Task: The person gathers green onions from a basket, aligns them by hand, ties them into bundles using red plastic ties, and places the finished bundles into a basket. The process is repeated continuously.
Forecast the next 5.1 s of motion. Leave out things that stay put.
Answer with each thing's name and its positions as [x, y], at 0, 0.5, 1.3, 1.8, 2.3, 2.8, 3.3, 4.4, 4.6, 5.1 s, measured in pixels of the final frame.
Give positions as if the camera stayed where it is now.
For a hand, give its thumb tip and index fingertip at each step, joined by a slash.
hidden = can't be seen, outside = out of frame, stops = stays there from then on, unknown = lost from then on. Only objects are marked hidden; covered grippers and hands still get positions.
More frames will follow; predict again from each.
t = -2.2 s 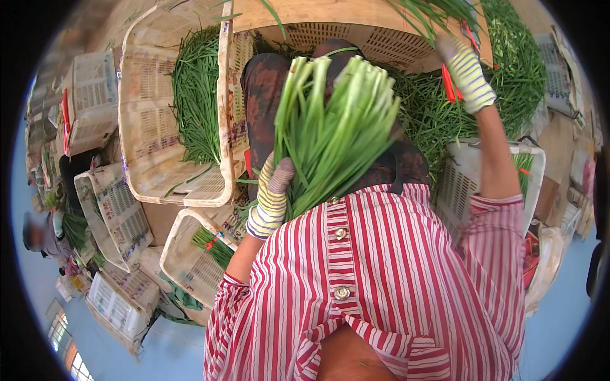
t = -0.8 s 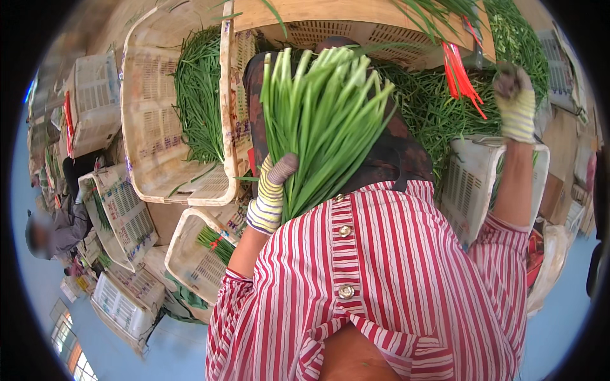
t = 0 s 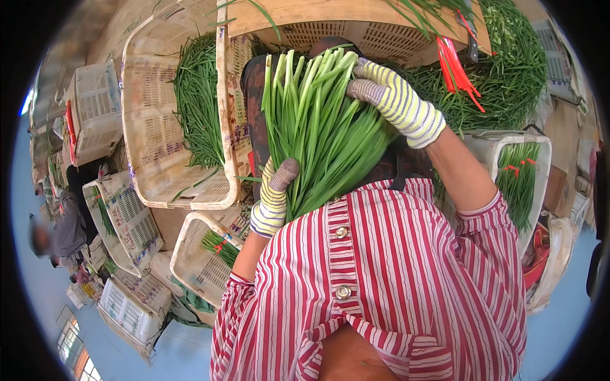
bunch of green onions: [319, 131] [327, 131] [329, 133] [324, 133] [329, 148] [310, 131] [320, 134] stops
left hand: [295, 160]/[297, 143] [312, 184]/[305, 146] [321, 184]/[311, 143] [284, 163]/[301, 146] [301, 165]/[309, 148] [265, 154]/[287, 141] [310, 192]/[311, 154] [318, 196]/[311, 159] [318, 197]/[311, 161] [315, 197]/[309, 151]
right hand: [346, 85]/[330, 74] [428, 40]/[430, 29] [373, 80]/[362, 57] [439, 54]/[432, 54] [298, 105]/[288, 92] [403, 146]/[402, 111] [449, 71]/[448, 70] [375, 98]/[376, 108] [377, 87]/[375, 96] [403, 149]/[377, 109]

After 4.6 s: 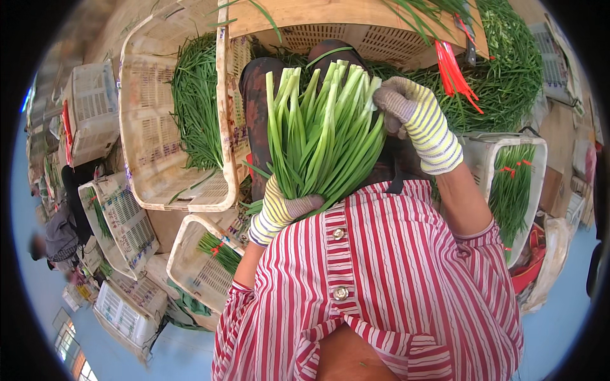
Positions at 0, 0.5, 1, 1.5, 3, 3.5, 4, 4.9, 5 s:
bunch of green onions: [322, 138] [314, 138] [280, 147] [236, 175] hidden outside outside stops
left hand: [319, 200]/[311, 164] [316, 199]/[310, 154] [324, 163]/[326, 140] [234, 165]/[249, 107] unknown
right hand: [378, 90]/[375, 100] [404, 152]/[377, 112] [292, 117]/[268, 93] [283, 111]/[264, 91] unknown

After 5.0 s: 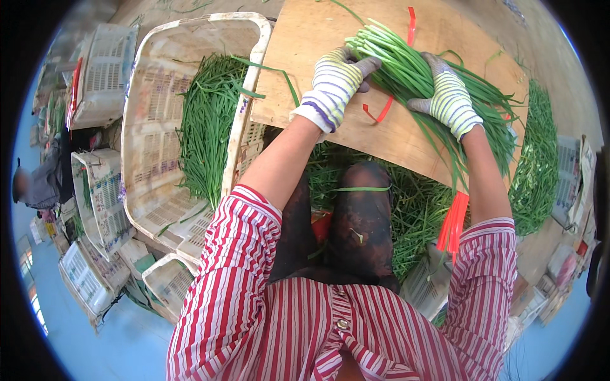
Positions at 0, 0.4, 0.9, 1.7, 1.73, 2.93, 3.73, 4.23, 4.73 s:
bunch of green onions: [427, 81] [427, 81] [443, 86] [456, 107] [449, 96] [452, 109] stops
bunch of green onions: hidden hidden hidden [203, 179] [203, 179] [205, 164] [214, 156] [143, 186] [206, 154]
left hand: [381, 62]/[370, 60] [282, 28]/[284, 36] [527, 99]/[523, 71] [442, 91]/[428, 62] [392, 83]/[372, 52] [219, 191]/[216, 188] [257, 170]/[252, 163] [274, 161]/[264, 149] [207, 208]/[226, 181]
right hand: [416, 101]/[426, 55] [417, 100]/[429, 55] [425, 95]/[434, 66] [453, 106]/[457, 59] [453, 103]/[459, 55] [200, 187]/[211, 170] [225, 173]/[230, 171] [155, 196]/[170, 184] [240, 113]/[244, 103]

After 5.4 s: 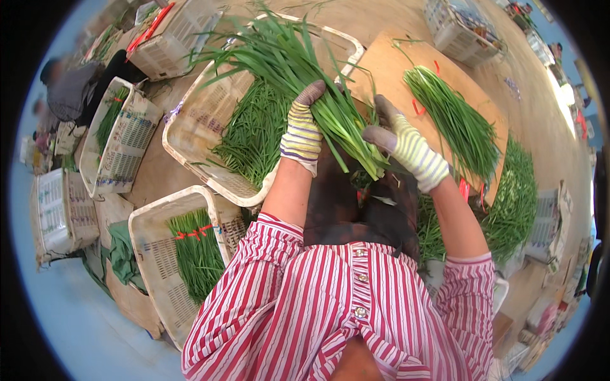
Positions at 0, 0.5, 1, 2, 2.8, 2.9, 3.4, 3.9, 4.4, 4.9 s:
bunch of green onions: [305, 88] [338, 103] [345, 107] [319, 108] [344, 122] [341, 119] [336, 109] [326, 105] [342, 107] [304, 106]
left hand: [318, 84]/[331, 84] [328, 84]/[332, 78] [317, 80]/[324, 67] [286, 85]/[288, 66] [305, 98]/[312, 71] [303, 92]/[308, 69] [308, 90]/[310, 73] [295, 82]/[304, 76] [301, 83]/[315, 75] [265, 89]/[267, 71]
right hand: [365, 130]/[372, 106] [436, 113]/[423, 113] [389, 177]/[386, 146] [422, 211]/[426, 204] [386, 163]/[390, 160] [401, 162]/[403, 160] [367, 155]/[366, 141] [398, 171]/[394, 170] [363, 174]/[348, 171] [437, 238]/[447, 223]

